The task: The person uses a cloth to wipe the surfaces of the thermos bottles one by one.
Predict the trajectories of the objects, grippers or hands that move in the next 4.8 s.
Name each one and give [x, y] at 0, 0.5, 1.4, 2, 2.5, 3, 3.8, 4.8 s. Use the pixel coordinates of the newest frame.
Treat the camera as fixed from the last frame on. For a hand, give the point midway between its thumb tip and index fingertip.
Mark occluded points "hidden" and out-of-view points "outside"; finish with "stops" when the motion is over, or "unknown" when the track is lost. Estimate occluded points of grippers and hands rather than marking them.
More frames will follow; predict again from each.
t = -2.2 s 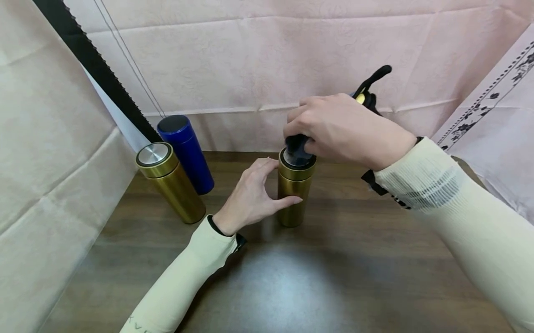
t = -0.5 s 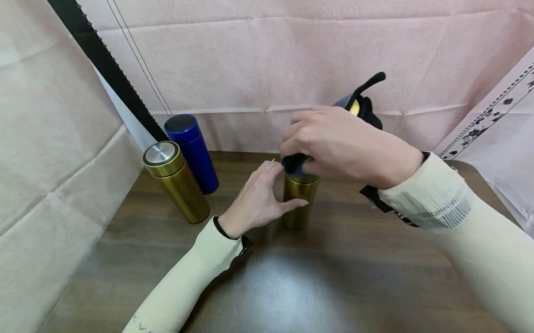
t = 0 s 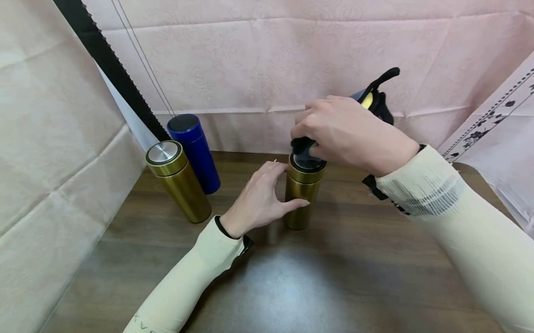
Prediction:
gray cloth with black trim: [305, 150] [304, 165] [309, 149] [294, 162] [302, 148] [309, 162] [307, 149] [301, 147]
right hand: [306, 145] [305, 162] [312, 144] [293, 158] [303, 146] [313, 158] [311, 145] [304, 145]

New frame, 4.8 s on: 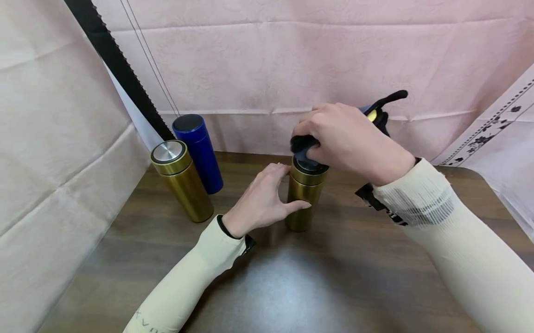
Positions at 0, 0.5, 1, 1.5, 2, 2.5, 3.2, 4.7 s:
gold thermos bottle: [305, 191] [306, 190] [306, 190] [305, 189] [306, 189] [307, 187] [290, 159] [274, 146]
gray cloth with black trim: [305, 149] [328, 154] [359, 167] [360, 175] [360, 176] [355, 186] [343, 196] [320, 217]
left hand: [302, 188] [303, 188] [304, 190] [304, 192] [308, 196] [307, 191] [291, 165] [277, 150]
right hand: [307, 147] [329, 149] [358, 148] [360, 153] [371, 151] [355, 162] [334, 183] [314, 202]

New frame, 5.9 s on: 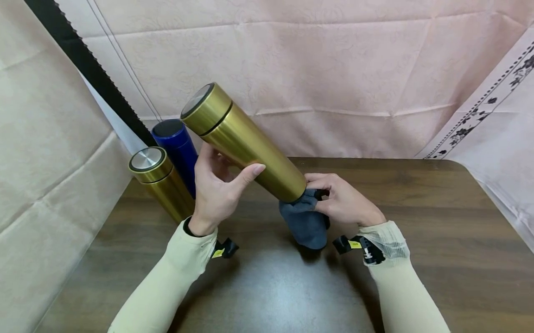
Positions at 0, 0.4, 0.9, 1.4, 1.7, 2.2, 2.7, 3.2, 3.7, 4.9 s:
gray cloth with black trim: [306, 218] [319, 207] [304, 214] [317, 209] [315, 201] [303, 213] [321, 206] [308, 212] [319, 216] [316, 214]
left hand: [250, 149] [247, 147] [250, 150] [244, 145] [244, 144] [246, 146] [244, 144] stops
right hand: [294, 204] [308, 189] [296, 195] [302, 193] [304, 183] [298, 200] [308, 188] [300, 195] stops

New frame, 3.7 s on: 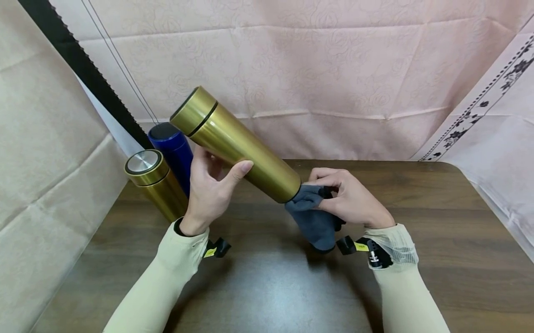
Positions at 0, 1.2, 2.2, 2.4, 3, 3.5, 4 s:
gold thermos bottle: [237, 146] [235, 146] [235, 145] [235, 145] [240, 147] [242, 145] [257, 146]
gray cloth with black trim: [315, 217] [312, 216] [300, 220] [306, 217] [335, 187] [352, 178] [379, 153]
left hand: [239, 147] [237, 146] [236, 146] [236, 145] [241, 149] [246, 151] [263, 150]
right hand: [298, 199] [296, 198] [286, 206] [291, 204] [327, 167] [350, 155] [380, 136]

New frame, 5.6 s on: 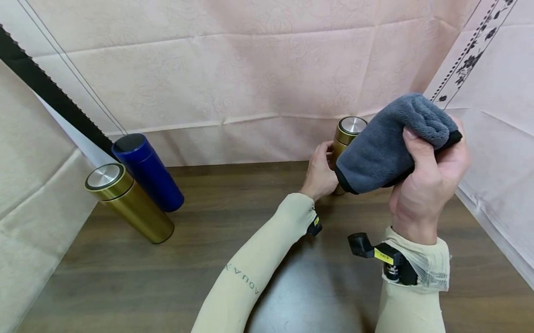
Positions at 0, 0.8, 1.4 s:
left hand: [339, 154] [337, 145] [255, 141]

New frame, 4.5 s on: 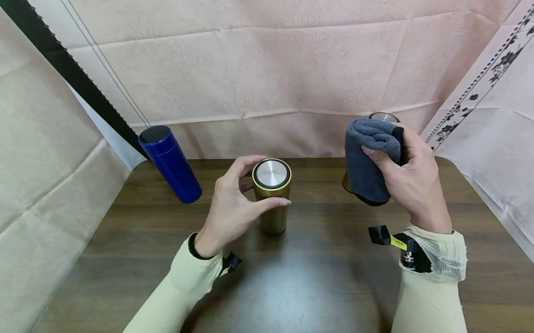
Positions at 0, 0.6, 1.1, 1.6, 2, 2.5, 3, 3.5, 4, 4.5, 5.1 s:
gray cloth with black trim: [370, 161] [364, 163] [368, 162] [339, 177] [309, 188] [299, 198] [294, 201] [295, 208] [295, 233] [295, 212] [284, 215]
left hand: [275, 180] [270, 176] [266, 187] [262, 171] [269, 169] stops
right hand: [366, 132] [358, 138] [366, 140] [336, 144] [314, 155] [300, 174] [297, 188] [283, 198] [284, 211] [295, 193] [284, 215]

